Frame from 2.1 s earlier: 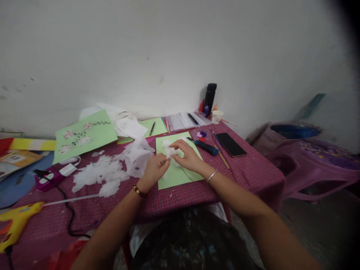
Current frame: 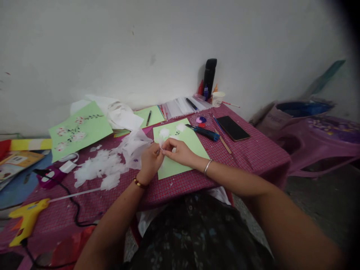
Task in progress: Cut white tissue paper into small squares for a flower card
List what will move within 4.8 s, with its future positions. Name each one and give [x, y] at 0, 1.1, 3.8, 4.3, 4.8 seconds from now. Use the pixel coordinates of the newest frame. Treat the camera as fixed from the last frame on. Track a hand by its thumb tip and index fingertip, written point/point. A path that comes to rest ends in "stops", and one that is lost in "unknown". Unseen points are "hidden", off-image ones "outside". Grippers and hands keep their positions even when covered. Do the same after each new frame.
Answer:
folded white tissue piece: [161, 149] [164, 154] hidden [43, 174] [91, 168]
dark blue utility knife: [205, 133] [205, 133] [199, 128] [197, 132] [160, 132]
left hand: [162, 151]/[157, 156] [166, 151]/[166, 155] unknown
right hand: [162, 151]/[164, 151] [168, 144]/[171, 143] [206, 135]/[201, 132] [206, 136]/[201, 131] [171, 139]/[168, 128]

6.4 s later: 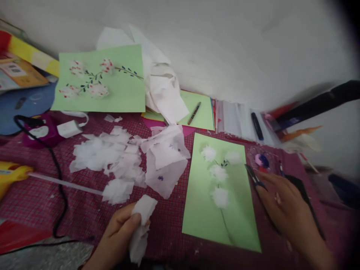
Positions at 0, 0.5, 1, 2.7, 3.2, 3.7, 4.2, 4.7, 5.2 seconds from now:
folded white tissue piece: [143, 221] [143, 222] [144, 221] [142, 223] [144, 220] [145, 220] [148, 207] [124, 217] [119, 188]
large white tissue sheet: [165, 159] [163, 163] [164, 148] [176, 176] [189, 147] [209, 118] [212, 125] stops
black-handled scissors: hidden hidden hidden [163, 157] [163, 157] [163, 157] [156, 154] [163, 223] [152, 257]
left hand: [143, 212]/[141, 228] [144, 213]/[145, 225] [144, 213]/[147, 223] [147, 213]/[144, 224] [144, 210]/[143, 225] [145, 212]/[146, 224] [148, 209]/[155, 199] [127, 212]/[132, 203] [125, 188]/[129, 188]
right hand: [258, 190]/[255, 177] [176, 156]/[157, 137] [175, 139]/[156, 126] [183, 163]/[170, 156] [202, 140]/[199, 138] [213, 121]/[208, 112] [164, 151]/[168, 140] [178, 192]/[177, 169] [181, 226]/[159, 187]

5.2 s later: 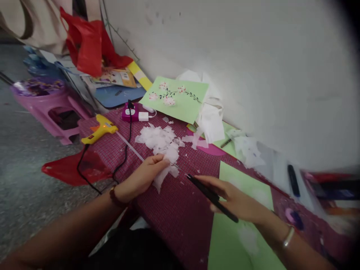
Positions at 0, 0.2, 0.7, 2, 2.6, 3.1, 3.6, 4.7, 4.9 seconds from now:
folded white tissue piece: [168, 162] [170, 163] [182, 173] [178, 172] [178, 167] [179, 170] [182, 167] [180, 175] [171, 175]
black-handled scissors: [207, 193] [203, 184] [217, 190] [214, 187] [216, 193] [213, 188] [215, 186] [214, 201] [234, 186]
left hand: [173, 163]/[171, 166] [175, 163]/[173, 167] [190, 169]/[186, 176] [180, 168]/[180, 178] [181, 167]/[178, 175] [183, 169]/[180, 176] [185, 172]/[180, 176] [182, 176]/[177, 179] [175, 176]/[169, 180]
right hand: [205, 211]/[191, 178] [202, 204]/[189, 174] [215, 209]/[203, 183] [211, 200]/[200, 185] [224, 213]/[202, 192] [221, 204]/[201, 188] [221, 200]/[203, 185] [217, 226]/[199, 189] [238, 200]/[225, 177]

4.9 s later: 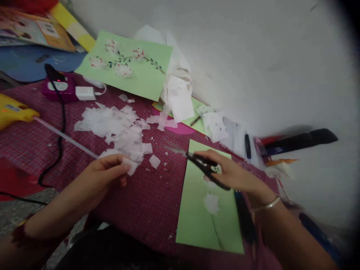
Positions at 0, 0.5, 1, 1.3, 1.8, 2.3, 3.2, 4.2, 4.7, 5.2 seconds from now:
folded white tissue piece: [130, 165] [124, 168] [122, 194] [122, 200] [124, 185] [127, 172] [149, 133] [145, 168] [142, 175] [143, 176]
black-handled scissors: [200, 164] [206, 137] stops
left hand: [135, 165]/[129, 171] [127, 171]/[121, 165] [117, 197]/[113, 204] [118, 219]/[116, 212] [120, 193]/[123, 188] [129, 178]/[127, 174] [93, 140]/[85, 137] [139, 171]/[147, 150] [132, 179]/[143, 158] [140, 175]/[143, 162]
right hand: [203, 176]/[192, 155] [207, 145]/[207, 137] [126, 211]/[126, 216] [126, 207]/[125, 207] [128, 181]/[131, 187] [129, 170]/[132, 175] [145, 136]/[146, 140] [153, 165]/[152, 170] [146, 173]/[151, 179] [145, 172]/[148, 175]

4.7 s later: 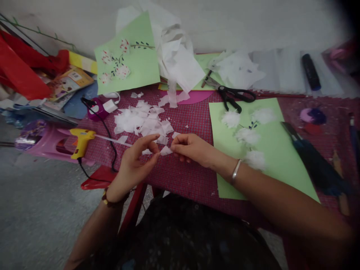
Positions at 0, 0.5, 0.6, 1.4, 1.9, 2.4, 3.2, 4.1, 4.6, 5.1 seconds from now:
left hand: [159, 155]/[159, 135] [162, 150]/[160, 139] [159, 147]/[159, 141] [160, 154]/[164, 155] [162, 156]/[166, 154] [164, 157]/[169, 155] [165, 154]/[168, 158] [165, 157]/[166, 161] stops
right hand: [170, 148]/[175, 151] [168, 148]/[171, 149] [169, 145]/[173, 146] [170, 149]/[169, 146] [167, 149]/[172, 152] [169, 151]/[172, 154] [169, 151]/[171, 156] [168, 158]/[169, 157] [171, 157]/[170, 159] [172, 156]/[170, 159]

